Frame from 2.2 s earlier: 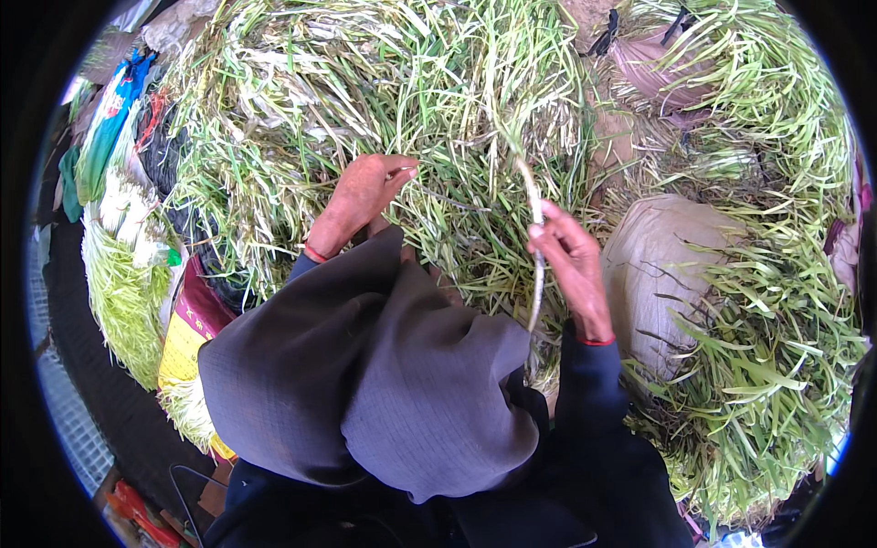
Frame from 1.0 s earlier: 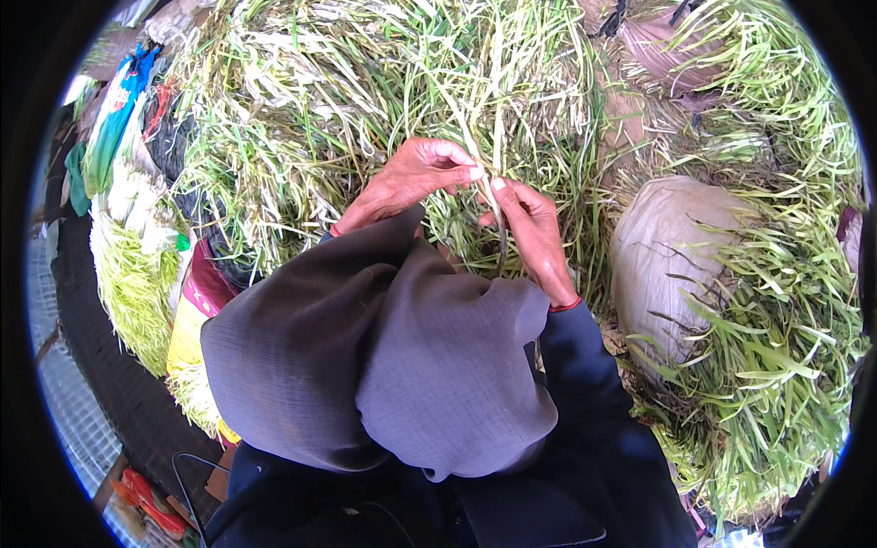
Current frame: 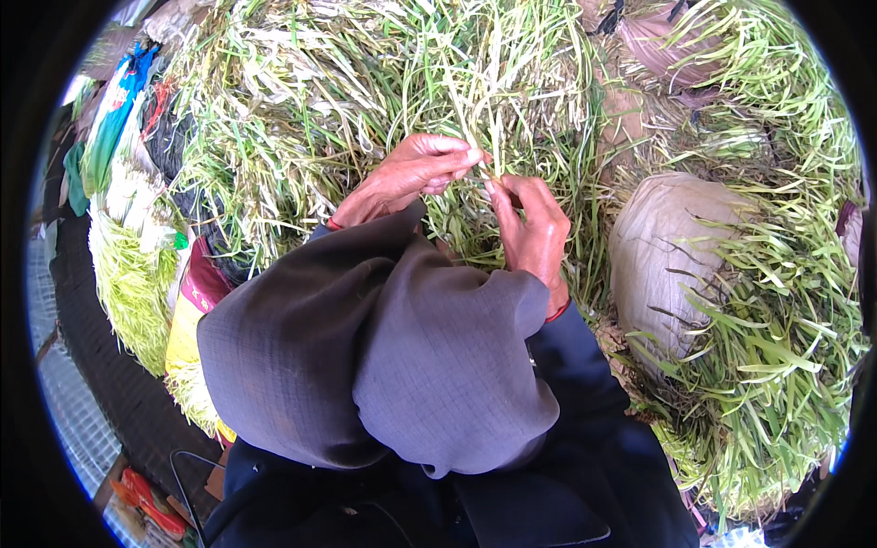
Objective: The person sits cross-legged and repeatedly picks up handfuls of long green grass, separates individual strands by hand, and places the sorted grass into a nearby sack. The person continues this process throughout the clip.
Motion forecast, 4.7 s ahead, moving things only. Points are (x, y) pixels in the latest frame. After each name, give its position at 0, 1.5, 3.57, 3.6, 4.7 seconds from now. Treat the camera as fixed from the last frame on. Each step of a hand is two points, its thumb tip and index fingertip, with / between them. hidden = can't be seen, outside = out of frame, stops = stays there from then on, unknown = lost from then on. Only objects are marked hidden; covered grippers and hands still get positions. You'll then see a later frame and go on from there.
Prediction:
pale green grass stalk bunch: (486, 167) (452, 145) (325, 111) (324, 110) (444, 111)
pale green grass stalk: hidden hidden (513, 101) (513, 100) (478, 147)
left hand: (475, 154)/(480, 164) (442, 122)/(457, 131) (306, 68)/(338, 62) (305, 66)/(338, 60) (472, 124)/(475, 136)
right hand: (493, 191)/(503, 179) (517, 244)/(525, 228) (527, 97)/(524, 99) (526, 96)/(523, 98) (481, 147)/(467, 156)

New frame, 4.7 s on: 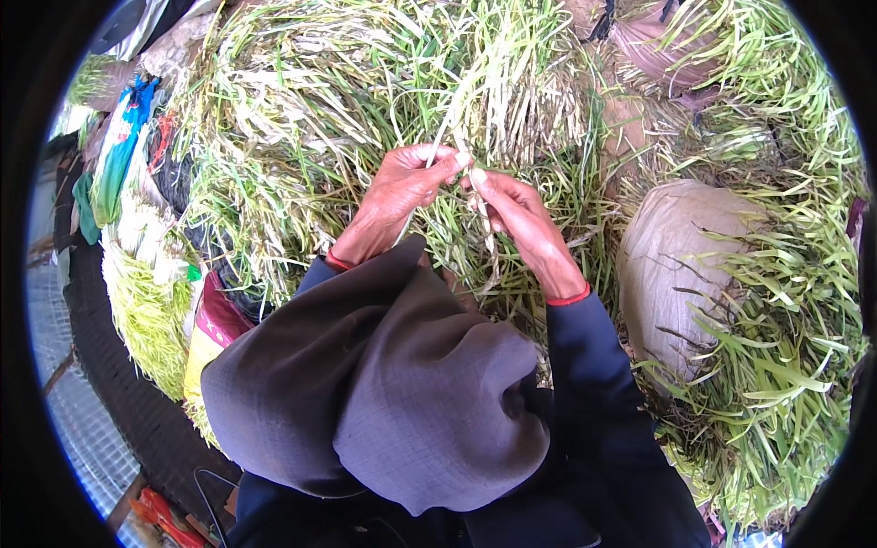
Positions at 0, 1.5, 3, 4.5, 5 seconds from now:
pale green grass stalk bunch: (436, 144) (404, 125) (443, 162) (399, 154) (405, 159)
pale green grass stalk: (473, 178) (472, 180) (471, 192) (423, 145) (415, 157)
left hand: (464, 155)/(469, 167) (422, 127)/(424, 123) (474, 197)/(473, 185) (379, 82)/(400, 78) (381, 95)/(431, 106)
right hand: (476, 179)/(463, 187) (513, 230)/(520, 254) (483, 182)/(483, 176) (438, 220)/(424, 227) (427, 221)/(425, 241)

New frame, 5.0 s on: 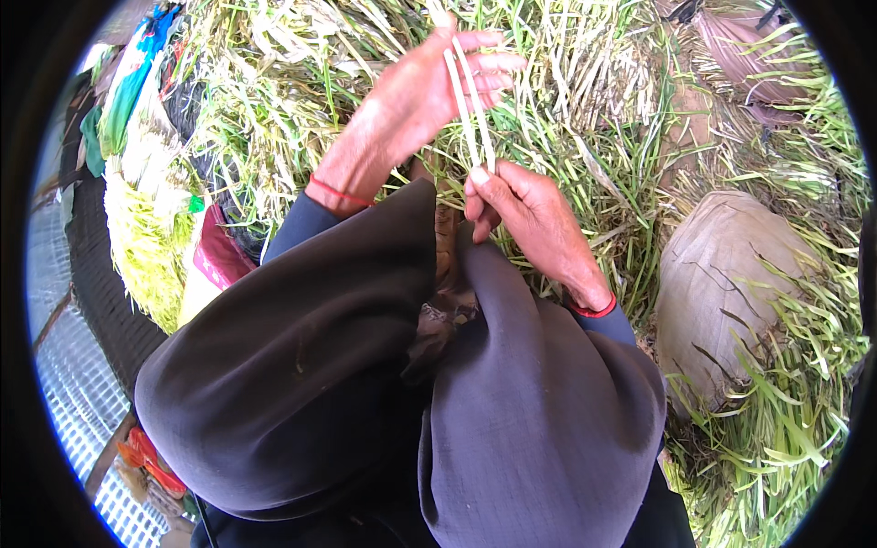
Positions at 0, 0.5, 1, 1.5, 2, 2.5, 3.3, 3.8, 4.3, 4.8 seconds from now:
pale green grass stalk bunch: (463, 96) (345, 89) outside (483, 65) (493, 83) (500, 88) outside (420, 10) outside (448, 32)
pale green grass stalk: hidden hidden (592, 147) (575, 114) (540, 150) (541, 150) (498, 118) (495, 100) (505, 97) (487, 95)
left hand: (444, 14)/(501, 40) outside outside (532, 87)/(540, 107) (540, 117)/(548, 121) (545, 124)/(542, 138) outside (452, 0)/(468, 10) outside (476, 25)/(507, 59)
right hand: (479, 177)/(471, 199) (486, 215)/(480, 202) (591, 185)/(584, 172) (572, 180)/(575, 165) (554, 172)/(519, 173) (556, 151)/(522, 149) (564, 314)/(572, 319) (601, 261)/(609, 254) (543, 243)/(525, 239) (499, 184)/(495, 178)

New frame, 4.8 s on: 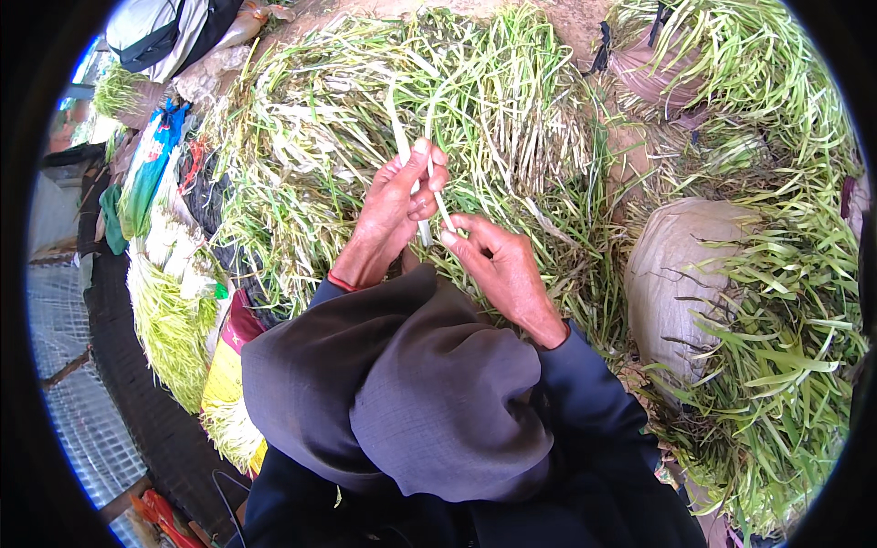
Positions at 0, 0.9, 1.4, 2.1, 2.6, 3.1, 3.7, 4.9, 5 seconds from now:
pale green grass stalk bunch: (403, 148) (351, 141) (367, 148) (426, 181) (432, 184) (434, 190) (428, 190) (337, 140) (346, 138)
pale green grass stalk: (434, 185) (382, 163) (393, 166) (446, 176) (451, 182) (449, 188) hidden hidden hidden
pale green grass stalk: hidden (487, 120) (549, 191) (480, 225) (482, 238) (478, 239) (486, 227) (406, 187) (412, 187)
left hand: (418, 140)/(443, 158) (366, 132)/(389, 143) (383, 137)/(402, 147) (464, 189)/(469, 200) (471, 200)/(472, 206) (469, 204)/(462, 214) (453, 190)/(454, 196) (353, 125)/(368, 128) (361, 126)/(378, 129)
right hand: (454, 243)/(453, 241) (490, 144)/(500, 138) (547, 176)/(538, 179) (490, 266)/(495, 253) (487, 259)/(487, 248) (476, 218)/(476, 215) (510, 227)/(499, 221) (596, 342)/(600, 339) (599, 337)/(603, 330)

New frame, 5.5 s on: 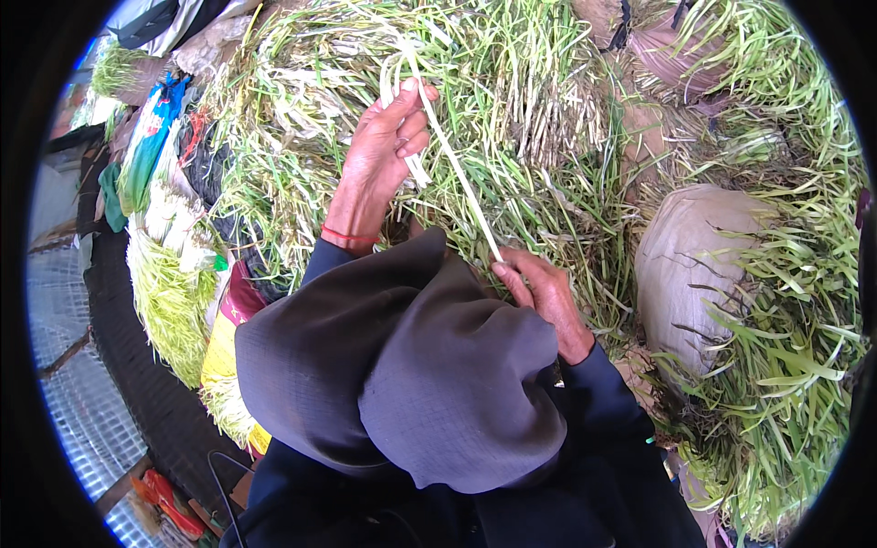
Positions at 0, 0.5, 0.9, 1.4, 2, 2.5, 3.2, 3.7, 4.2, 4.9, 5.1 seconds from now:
pale green grass stalk bunch: (391, 96) (415, 124) (336, 54) (380, 109) (376, 112) (366, 117) (370, 105) (452, 148) (455, 150) (401, 100) (342, 71)
pale green grass stalk: (455, 164) (446, 137) (374, 99) (392, 105) hidden hidden hidden hidden hidden hidden hidden
pale green grass stalk: hidden hidden hidden hidden hidden (556, 112) (602, 163) (512, 172) (495, 165) (490, 133) (474, 115)
left hand: (409, 88)/(426, 85) (418, 106)/(454, 110) (345, 56)/(376, 66) (384, 106)/(405, 117) (376, 112)/(395, 120) (371, 117)/(392, 124) (386, 96)/(413, 108) (482, 151)/(491, 164) (490, 165)/(489, 167) (448, 108)/(451, 110) (373, 63)/(377, 66)
right hand: (502, 268)/(501, 253) (465, 198)/(466, 204) (492, 174)/(494, 176) (506, 112)/(535, 111) (478, 104)/(497, 97) (538, 131)/(577, 113) (607, 205)/(608, 190) (525, 207)/(517, 196) (503, 190)/(507, 179) (572, 192)/(575, 196) (601, 206)/(604, 207)

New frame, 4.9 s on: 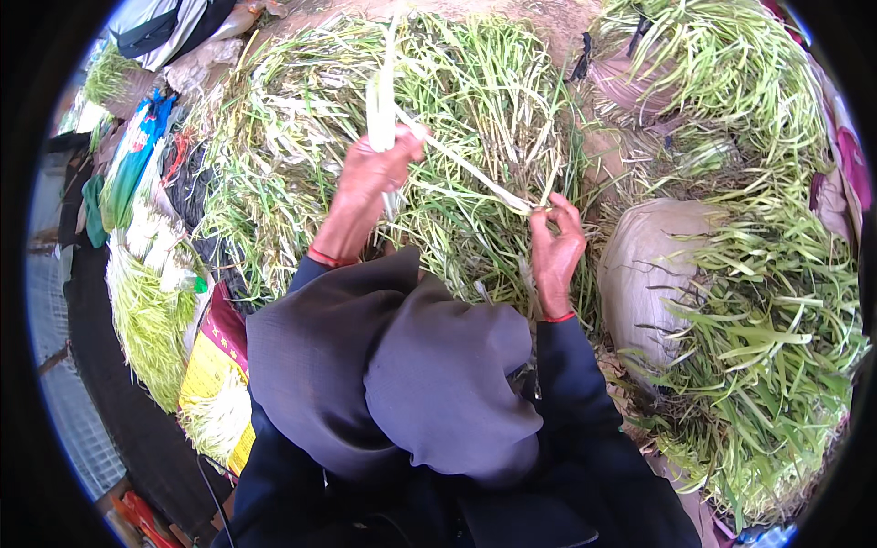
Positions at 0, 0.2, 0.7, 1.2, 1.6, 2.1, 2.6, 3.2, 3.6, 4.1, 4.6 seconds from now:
pale green grass stalk bunch: (382, 130) (333, 102) (343, 117) (372, 133) (376, 130) (349, 138) (335, 134) (396, 183) (385, 180) (347, 163) (311, 172)
pale green grass stalk: (459, 160) (445, 145) (411, 158) (431, 196) (424, 185) (478, 173) (530, 180) (426, 205) (411, 214) (367, 206) (339, 163)
left hand: (423, 138)/(425, 140) (361, 96)/(363, 99) (369, 117)/(381, 120) (394, 135)/(408, 140) (390, 120)/(414, 125) (352, 126)/(376, 133) (346, 128)/(365, 136) (417, 174)/(429, 187) (401, 170)/(414, 180) (353, 156)/(369, 167) (322, 182)/(334, 196)
right hand: (533, 211)/(536, 215) (562, 224)/(565, 226) (577, 251)/(589, 252) (498, 272)/(484, 273) (469, 270)/(465, 273) (502, 241)/(495, 238) (521, 234)/(512, 230) (440, 251)/(444, 249) (453, 284)/(456, 296) (519, 301)/(520, 293) (493, 253)/(498, 245)

